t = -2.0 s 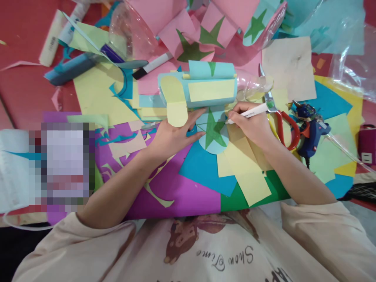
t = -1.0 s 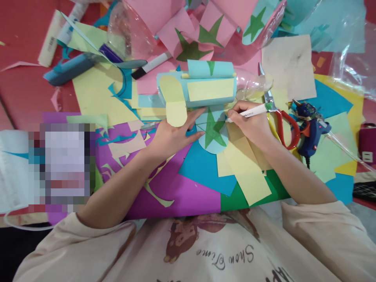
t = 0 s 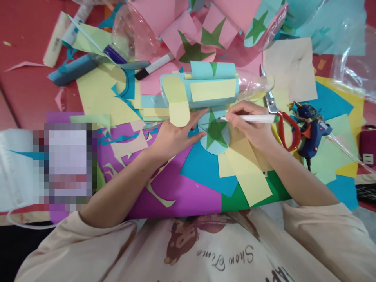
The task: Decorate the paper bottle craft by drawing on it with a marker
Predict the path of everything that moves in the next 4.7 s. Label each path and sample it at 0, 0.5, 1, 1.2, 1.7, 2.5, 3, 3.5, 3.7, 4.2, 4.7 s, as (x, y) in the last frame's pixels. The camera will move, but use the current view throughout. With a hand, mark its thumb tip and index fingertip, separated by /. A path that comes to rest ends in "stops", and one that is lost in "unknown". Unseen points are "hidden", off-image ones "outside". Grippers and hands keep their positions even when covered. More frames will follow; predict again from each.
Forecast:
white marker with green end: (249, 118) (226, 131) (223, 131) (226, 131) (225, 131) (227, 129) (229, 130) (227, 130) (226, 130) (230, 131) (230, 130)
right hand: (226, 116)/(227, 122) (212, 132)/(211, 132) (211, 133)/(210, 133) (212, 132)/(212, 134) (212, 132)/(212, 133) (214, 130)/(215, 132) (214, 131)/(215, 133) (213, 132)/(214, 134) (213, 133)/(213, 135) (215, 132)/(217, 135) (215, 130)/(218, 134)

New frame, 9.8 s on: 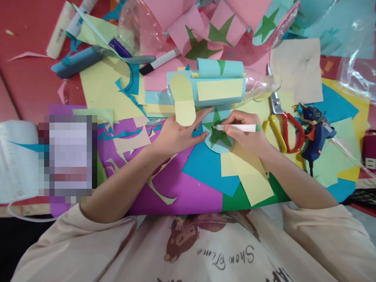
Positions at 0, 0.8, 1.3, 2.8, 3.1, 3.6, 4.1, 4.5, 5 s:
white marker with green end: (237, 128) (237, 128) (275, 113) (286, 117) (297, 108) (292, 110) (287, 120) (272, 90) (263, 93)
plastic bottle airplane with blue and yellow paper: (216, 89) (216, 89) (215, 89) (234, 88) (237, 96) (231, 98) (227, 112) stops
left hand: (205, 131)/(210, 110) (205, 131)/(210, 110) (204, 131)/(210, 109) (210, 129)/(206, 95) (187, 103)/(195, 93) (205, 125)/(202, 90) (208, 133)/(206, 101) stops
right hand: (222, 128)/(228, 133) (221, 129)/(225, 134) (269, 100)/(253, 94) (272, 131)/(278, 94) (281, 110)/(287, 79) (283, 118)/(282, 86) (256, 108)/(255, 106) (219, 88)/(242, 101) (213, 87)/(240, 103)

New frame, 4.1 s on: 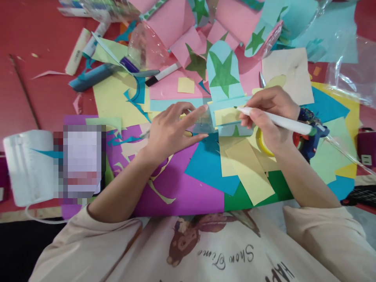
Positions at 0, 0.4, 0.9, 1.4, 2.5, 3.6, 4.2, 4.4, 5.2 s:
white marker with green end: (275, 120) (261, 95) (253, 98) (249, 102) (258, 93) (255, 94) (252, 98) (255, 95) (258, 93)
right hand: (248, 111)/(247, 109) (215, 95)/(236, 105) (210, 94)/(234, 107) (208, 101)/(235, 111) (220, 93)/(239, 105) (219, 101)/(241, 110) (218, 110)/(238, 114) (216, 104)/(234, 113) (217, 91)/(239, 103)

